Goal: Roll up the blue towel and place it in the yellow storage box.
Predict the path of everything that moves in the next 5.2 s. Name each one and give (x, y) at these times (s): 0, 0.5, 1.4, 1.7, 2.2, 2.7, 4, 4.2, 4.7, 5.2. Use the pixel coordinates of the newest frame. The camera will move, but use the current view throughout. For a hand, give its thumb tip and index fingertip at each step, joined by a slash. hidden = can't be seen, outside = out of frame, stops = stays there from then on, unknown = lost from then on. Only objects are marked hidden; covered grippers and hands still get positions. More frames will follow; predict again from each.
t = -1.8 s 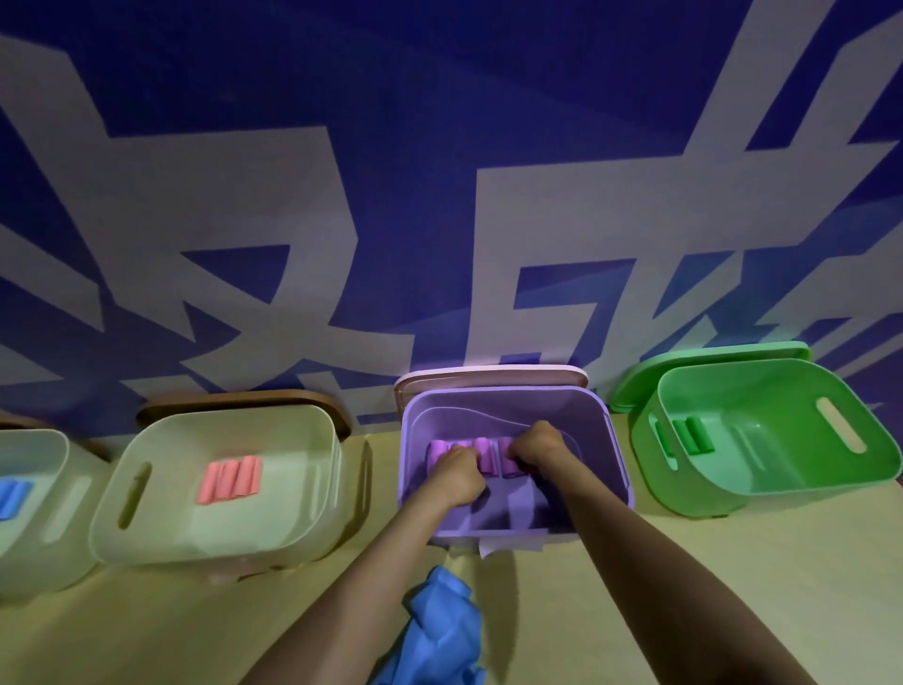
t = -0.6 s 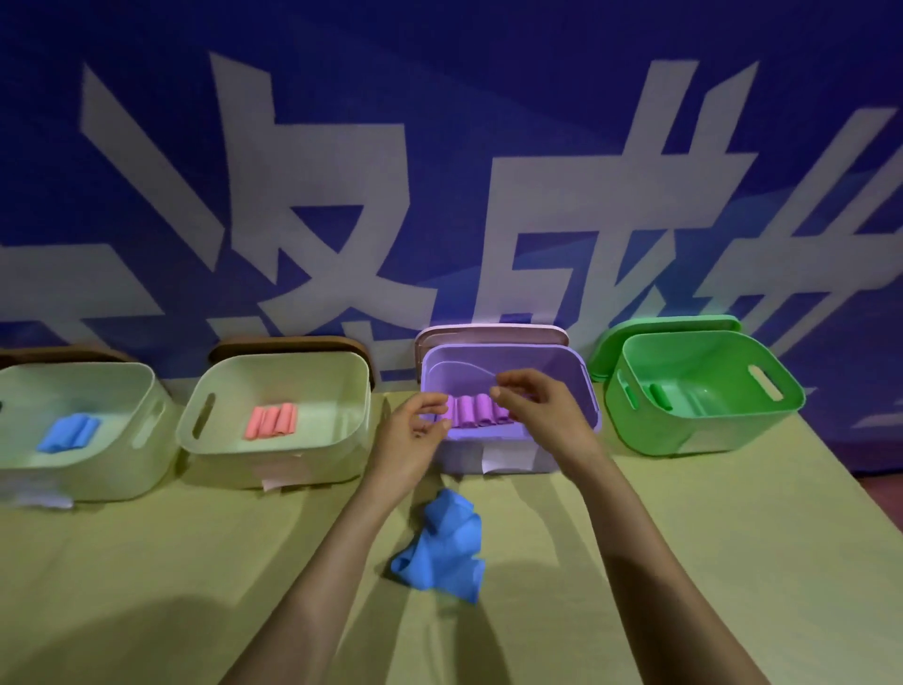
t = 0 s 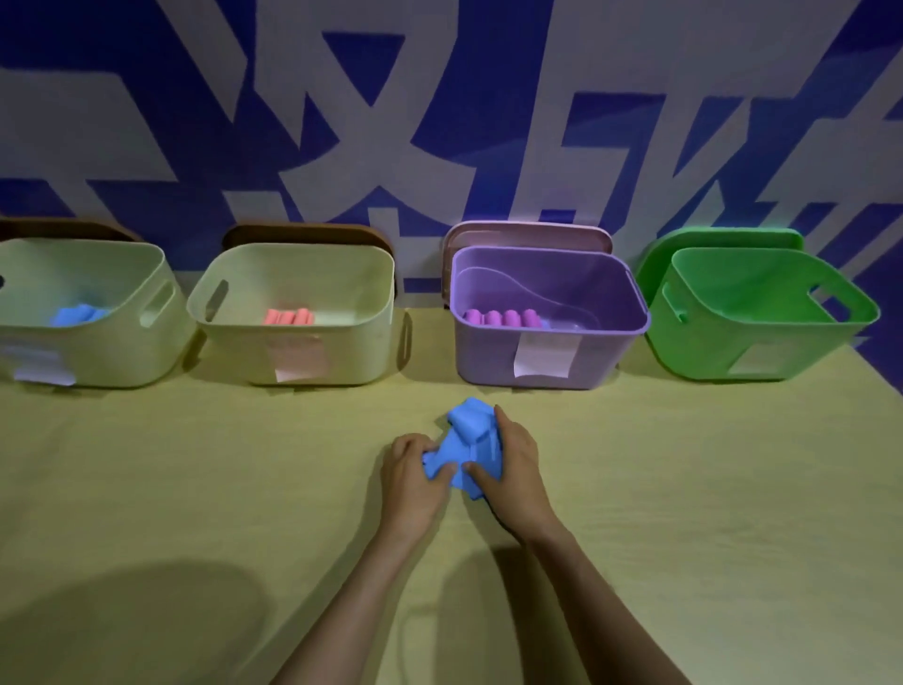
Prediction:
blue towel band: (468, 445) (475, 459) (519, 386) (529, 413) (488, 419) (458, 373) (430, 484) (449, 489) (469, 483) (466, 479)
left hand: (450, 463)/(435, 450) (407, 464)/(416, 459) (513, 496)/(502, 373) (442, 381)/(428, 368) (387, 418)/(396, 420) (341, 340)/(353, 329) (456, 346)/(483, 354) (463, 352)/(472, 333) (459, 368)/(486, 350) (476, 367)/(484, 345)
right hand: (466, 460)/(491, 413) (541, 437)/(533, 432) (632, 291)/(622, 275) (600, 325)/(588, 331) (600, 384)/(575, 374) (572, 380)/(573, 389) (511, 367)/(481, 341) (477, 394)/(469, 346) (471, 389)/(484, 374) (492, 335)/(483, 310)

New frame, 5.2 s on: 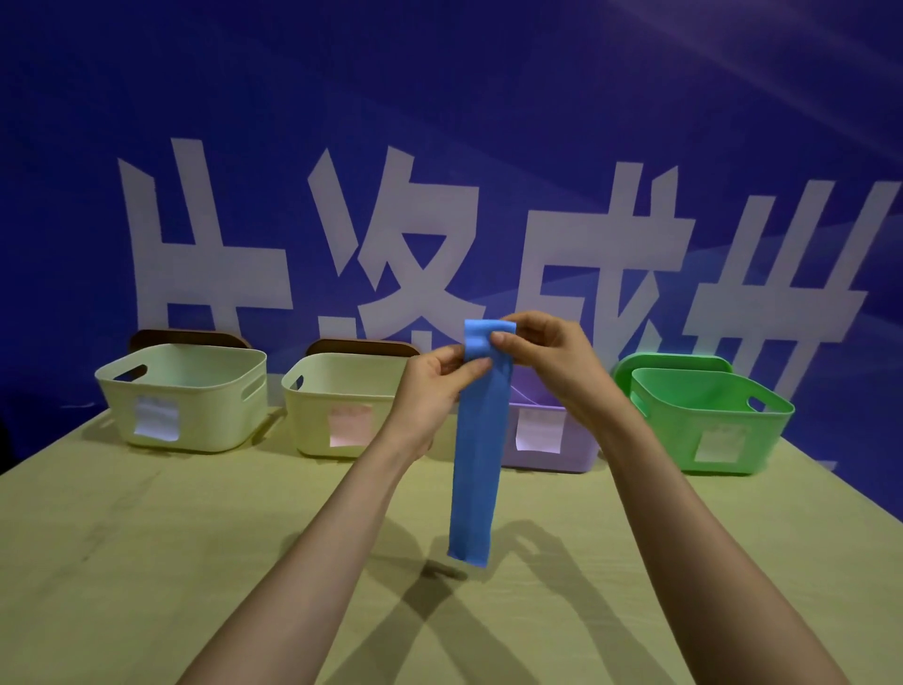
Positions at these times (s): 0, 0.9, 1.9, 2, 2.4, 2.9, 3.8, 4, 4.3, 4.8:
blue towel band: (480, 441) (471, 424) (501, 485) (502, 468) (494, 603) (486, 620) (487, 631) (485, 628) stops
left hand: (485, 356)/(489, 342) (461, 511)/(459, 489) (517, 494)/(521, 493) (514, 517)/(521, 513) (511, 582)/(513, 571) (511, 589)/(475, 537) (494, 497)/(500, 503) stops
right hand: (493, 333)/(489, 325) (498, 337)/(495, 333) (510, 383)/(508, 374) (509, 386)/(508, 376) (500, 437)/(502, 426) (496, 488)/(498, 481) (504, 507)/(497, 503) (502, 511)/(496, 498) (504, 508)/(493, 495) (506, 501)/(492, 490)

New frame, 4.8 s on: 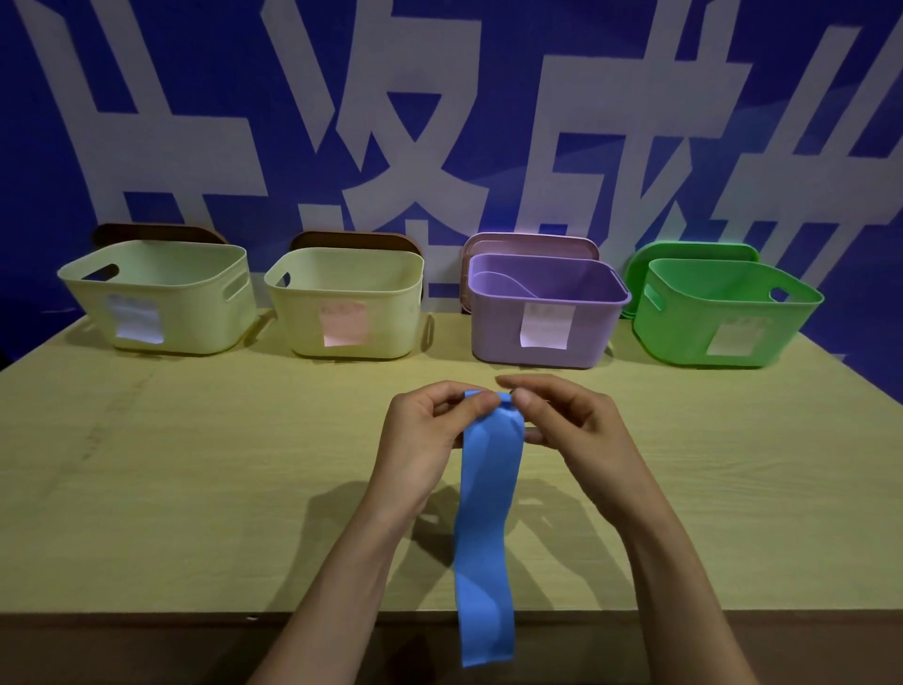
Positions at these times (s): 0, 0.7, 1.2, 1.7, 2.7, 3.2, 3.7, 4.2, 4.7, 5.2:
blue towel band: (484, 520) (486, 523) (488, 519) (495, 520) (489, 517) (497, 515) (495, 504) (494, 467) stops
left hand: (495, 396)/(500, 394) (496, 409)/(497, 392) (502, 406)/(507, 398) (497, 401)/(504, 389) (494, 411)/(496, 394) (502, 418)/(501, 404) (499, 406)/(499, 388) (504, 420)/(501, 403) (496, 396)/(500, 393) (496, 418)/(495, 392)
right hand: (513, 395)/(497, 384) (506, 407)/(501, 395) (510, 405)/(510, 388) (512, 390)/(499, 404) (510, 397)/(501, 394) (513, 407)/(514, 393) (512, 399)/(505, 386) (514, 392)/(509, 388) (508, 419)/(506, 389) (507, 401)/(499, 401)

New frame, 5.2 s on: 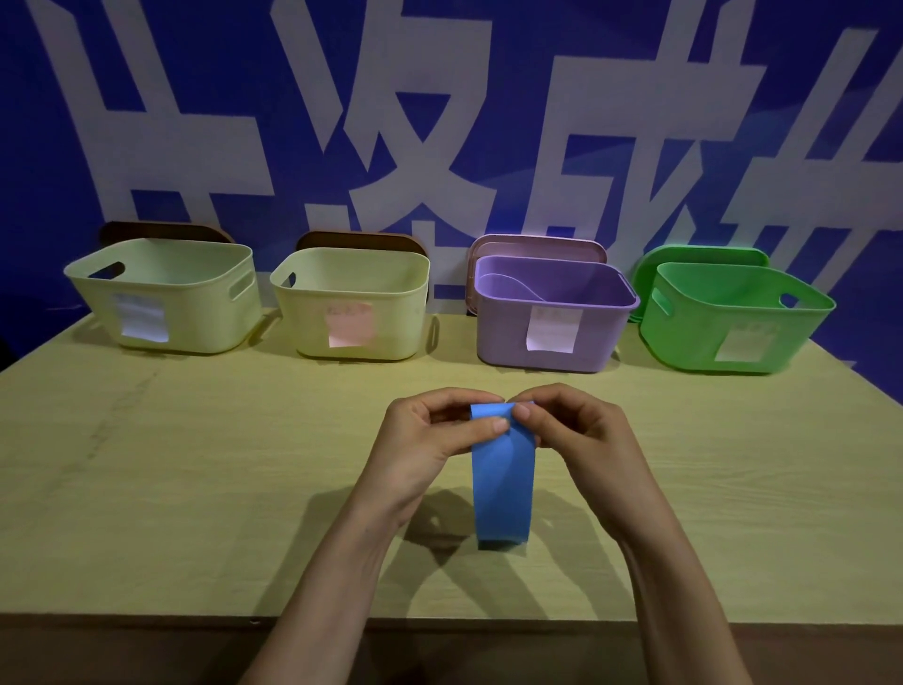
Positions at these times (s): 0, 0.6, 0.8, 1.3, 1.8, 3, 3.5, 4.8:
right hand: (516, 407)/(507, 407) (521, 422)/(524, 394) (523, 431)/(524, 405) (519, 407)/(508, 407) (527, 403)/(511, 393) (514, 420)/(507, 390) (512, 429)/(514, 395) (516, 433)/(505, 416)

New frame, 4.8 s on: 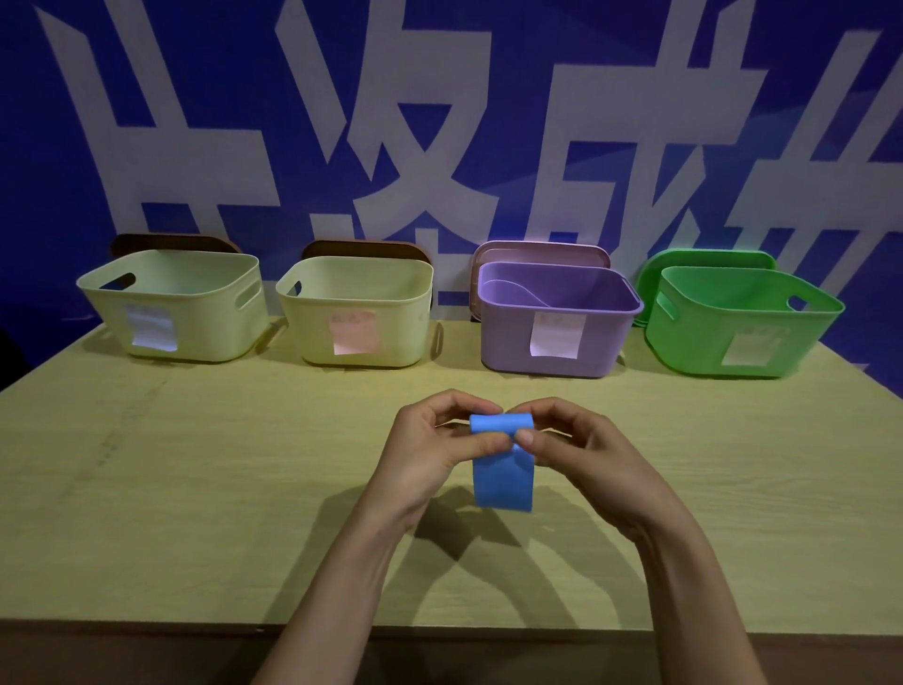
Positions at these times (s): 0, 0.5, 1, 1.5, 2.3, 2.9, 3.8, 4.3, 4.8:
blue towel band: (502, 460) (505, 453) (497, 454) (495, 457) (497, 443) (494, 443) (493, 425) (485, 421) (467, 400)
left hand: (511, 442)/(500, 412) (513, 438)/(493, 392) (517, 444)/(512, 422) (492, 403)/(504, 412) (497, 438)/(495, 423) (487, 419)/(497, 417) (488, 434)/(486, 426) (479, 442)/(475, 411) (455, 402)/(456, 391)
right hand: (517, 439)/(506, 423) (519, 422)/(506, 415) (508, 430)/(507, 396) (505, 436)/(500, 404) (506, 424)/(507, 399) (507, 425)/(503, 400) (506, 411)/(500, 412) (496, 440)/(495, 409) (478, 414)/(483, 372)

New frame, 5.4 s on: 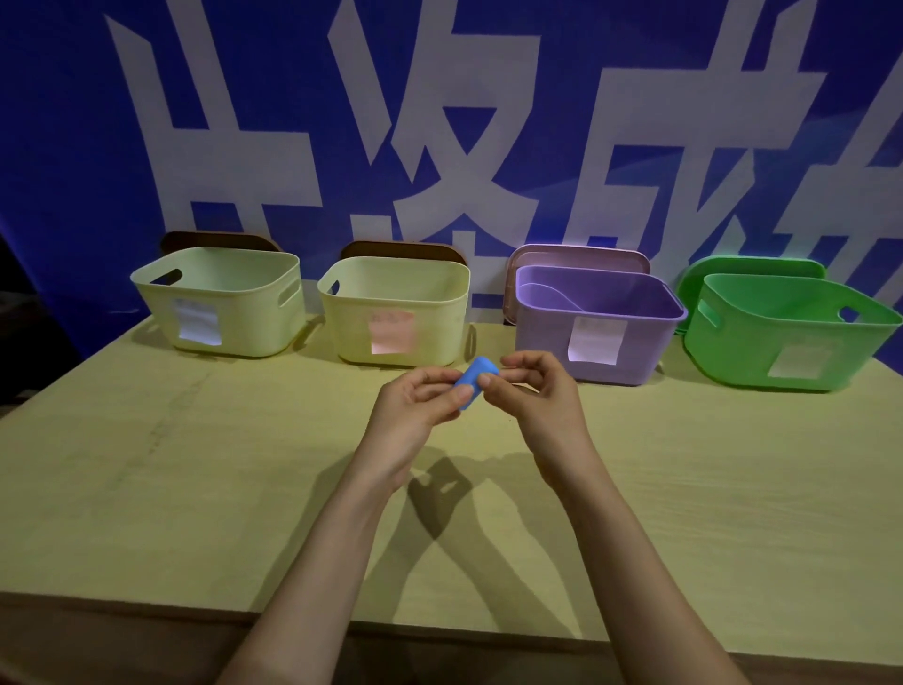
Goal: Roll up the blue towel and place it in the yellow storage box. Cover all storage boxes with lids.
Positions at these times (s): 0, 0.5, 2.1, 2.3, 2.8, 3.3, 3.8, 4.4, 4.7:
blue towel band: (476, 380) (406, 279) (240, 334) (242, 331) (241, 323) (241, 315) stops
left hand: (469, 387)/(465, 378) (397, 280)/(398, 268) (213, 303)/(216, 314) (212, 305)/(215, 318) unknown
right hand: (477, 378)/(499, 361) (405, 257)/(428, 251) (231, 319)/(247, 329) (241, 315)/(252, 325) unknown

